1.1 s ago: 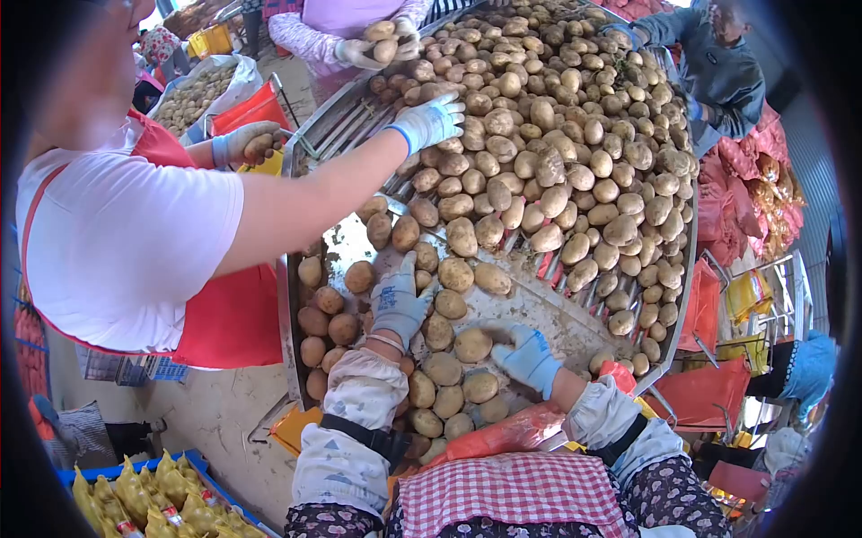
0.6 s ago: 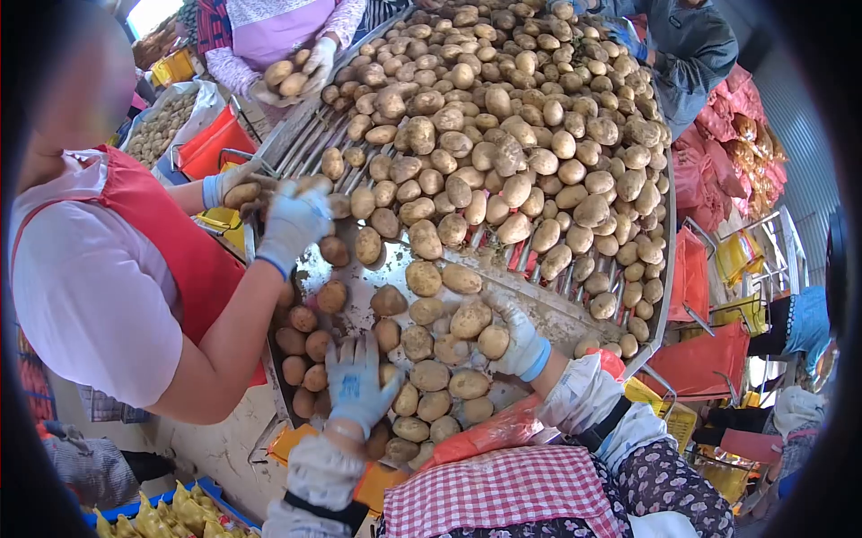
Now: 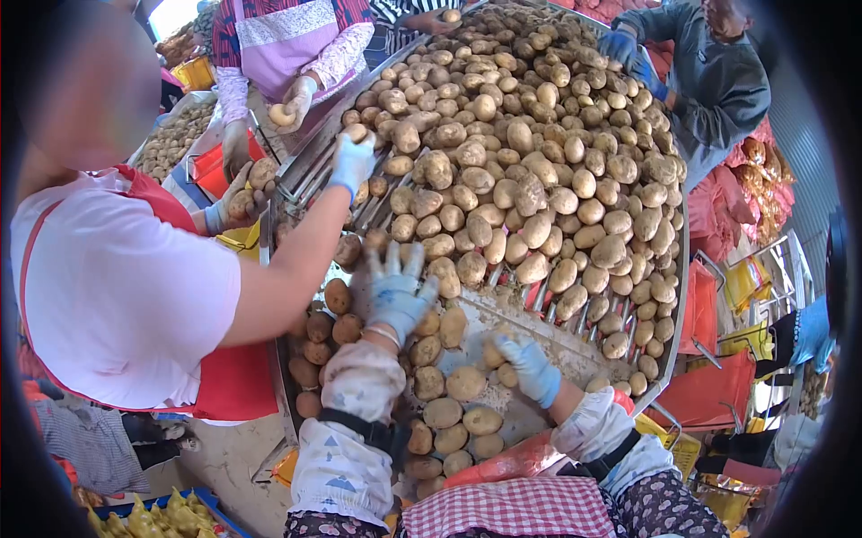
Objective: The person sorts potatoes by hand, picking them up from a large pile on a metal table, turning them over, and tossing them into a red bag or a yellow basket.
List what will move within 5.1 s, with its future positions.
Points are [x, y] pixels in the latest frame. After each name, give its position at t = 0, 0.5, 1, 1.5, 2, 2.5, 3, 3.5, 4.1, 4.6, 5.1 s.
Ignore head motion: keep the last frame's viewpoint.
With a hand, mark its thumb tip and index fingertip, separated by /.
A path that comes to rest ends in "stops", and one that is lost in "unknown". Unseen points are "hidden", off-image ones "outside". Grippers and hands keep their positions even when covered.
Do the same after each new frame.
handful of potatoes: [501, 360] [540, 353] [556, 380] [553, 383] [562, 382] [548, 380] [553, 405] [561, 416] [641, 412] [689, 412] [722, 316]
brown potato: hidden hidden hidden hidden hidden hidden [430, 349] [539, 426] hidden hidden hidden
left hand: [432, 286]/[414, 250] [441, 241]/[425, 225] [444, 230]/[419, 220] [461, 276]/[459, 253] [480, 276]/[477, 268] [448, 437]/[437, 402] [436, 356]/[426, 327] [533, 437]/[547, 403] [637, 421]/[623, 369] [479, 397]/[466, 365] [484, 398]/[470, 361]
right hand: [490, 343]/[483, 339] [549, 321]/[524, 331] [570, 348]/[540, 359] [566, 356]/[540, 365] [581, 349]/[547, 349] [579, 348]/[534, 339] [574, 375]/[532, 376] [586, 379]/[547, 386] [670, 388]/[647, 378] [710, 404]/[699, 392] [734, 330]/[723, 327]

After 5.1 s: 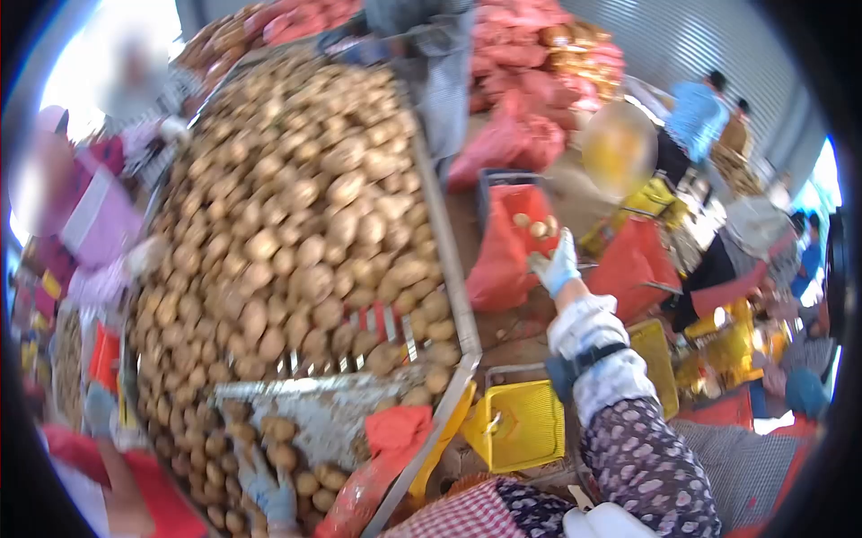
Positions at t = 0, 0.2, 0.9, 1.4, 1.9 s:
left hand: [286, 467]/[255, 445] [306, 489]/[280, 463] outside/[243, 528] [254, 530]/[230, 516] [268, 519]/[233, 498]
right hand: [561, 230]/[550, 234] [475, 271]/[478, 252] [306, 502]/[312, 490] [303, 486]/[281, 468] [293, 476]/[277, 443]

